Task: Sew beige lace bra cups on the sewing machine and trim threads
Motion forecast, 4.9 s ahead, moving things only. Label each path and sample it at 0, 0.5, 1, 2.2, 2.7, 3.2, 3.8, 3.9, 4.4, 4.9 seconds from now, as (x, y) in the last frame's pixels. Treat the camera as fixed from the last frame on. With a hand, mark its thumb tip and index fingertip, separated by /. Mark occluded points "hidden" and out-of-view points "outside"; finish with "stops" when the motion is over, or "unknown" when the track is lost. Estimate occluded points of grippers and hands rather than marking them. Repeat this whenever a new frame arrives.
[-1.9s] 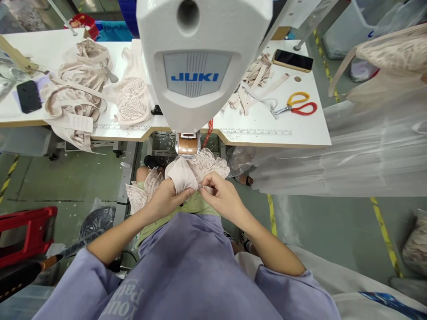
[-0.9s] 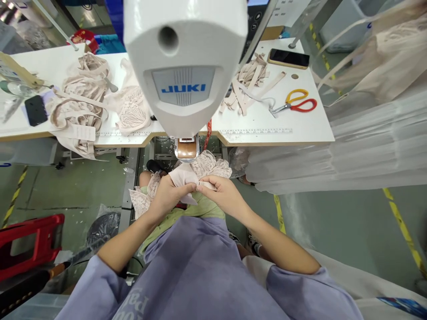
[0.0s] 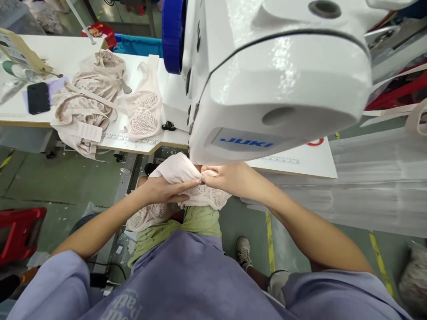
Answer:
beige lace bra: (189, 180) (190, 175) (192, 179) (193, 179) (193, 179) (193, 178) (196, 180) (196, 183) (225, 225) (206, 212)
left hand: (185, 198)/(191, 185) (189, 193)/(200, 177) (191, 193)/(202, 173) (197, 188)/(198, 168) (199, 188)/(198, 168) (198, 189)/(197, 167) (204, 194)/(186, 162) (208, 201)/(191, 170) (216, 241)/(226, 225) (203, 210)/(197, 219)
right hand: (209, 175)/(213, 183) (211, 172)/(204, 174) (216, 176)/(205, 174) unknown

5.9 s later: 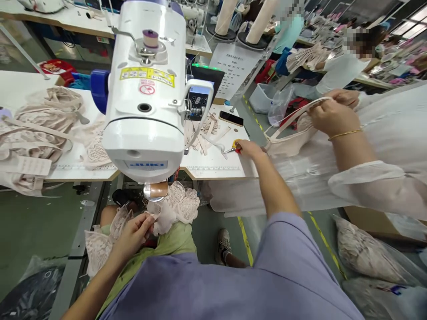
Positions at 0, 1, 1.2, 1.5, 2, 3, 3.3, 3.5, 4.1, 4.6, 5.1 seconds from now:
beige lace bra: (165, 213) (152, 226) (152, 227) (150, 228) (150, 222) (158, 218) (166, 221) (172, 219) (157, 221) (153, 213) (150, 203)
red and yellow scissors: hidden (158, 254) (154, 256) (162, 259) (149, 252) (196, 170) stops
left hand: (154, 216)/(150, 232) (143, 223)/(145, 235) (142, 228)/(144, 237) (140, 223)/(141, 234) (145, 222)/(143, 234) (151, 222)/(152, 231) (156, 227)/(159, 230) (161, 236)/(165, 218) (167, 292)/(158, 227) (165, 258)/(153, 209) (157, 218)/(158, 196)

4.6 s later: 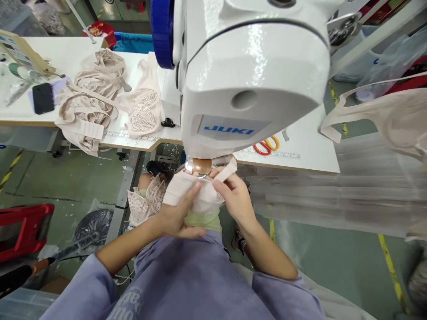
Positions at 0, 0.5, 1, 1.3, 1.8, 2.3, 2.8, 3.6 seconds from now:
beige lace bra: (195, 188) (190, 177) (189, 174) stops
left hand: (204, 233)/(197, 184) (196, 194)/(199, 171) (195, 189)/(196, 166) (194, 189)/(197, 166) (193, 189)/(197, 167) (193, 188)/(193, 166) (195, 190)/(196, 168) (200, 195)/(187, 161)
right hand: (212, 182)/(212, 182) (211, 151)/(208, 145) (210, 147)/(205, 148) (208, 146)/(205, 146) (209, 146)/(206, 148) (212, 142)/(209, 141) (221, 155)/(218, 155) (205, 171)/(211, 167)

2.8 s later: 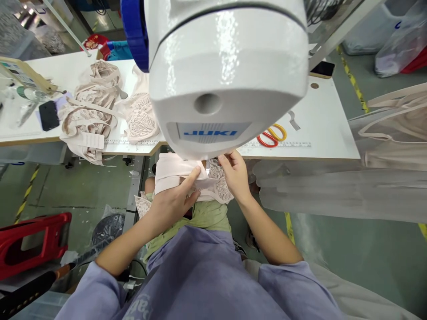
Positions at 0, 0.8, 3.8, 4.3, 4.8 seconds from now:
beige lace bra: (190, 178) (190, 176) (220, 178) (213, 182) (206, 186)
beige lace bra: (143, 205) (143, 205) (143, 205) (143, 205) (154, 215)
left hand: (196, 192)/(195, 169) (202, 197)/(185, 164) (176, 172)/(179, 165) unknown
right hand: (220, 154)/(218, 154) (204, 172)/(211, 168) (301, 194)/(294, 191) unknown

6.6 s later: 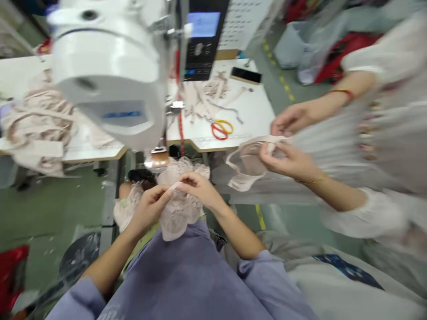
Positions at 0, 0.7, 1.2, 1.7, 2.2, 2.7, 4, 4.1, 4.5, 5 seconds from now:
beige lace bra: (179, 211) (187, 212) (189, 214) (188, 213) (183, 211) (173, 211) (173, 194) (173, 195) (166, 203) (162, 179)
beige strap piece: hidden hidden hidden hidden hidden hidden (207, 105) (205, 104) (178, 166) (162, 160)
left hand: (174, 192)/(177, 193) (177, 191)/(176, 189) (179, 192)/(176, 189) (178, 192)/(176, 189) (177, 193)/(177, 194) (168, 193)/(173, 194) (166, 187)/(168, 194) (165, 186)/(168, 178) (174, 186)/(178, 186) (154, 168)/(158, 161)
right hand: (176, 186)/(176, 183) (183, 189)/(181, 186) (185, 186)/(183, 187) (184, 188)/(182, 187) (182, 186)/(180, 187) (175, 190)/(172, 185) (205, 102)/(207, 105) (201, 99)/(204, 106) (171, 173)/(176, 173) (165, 149)/(171, 151)

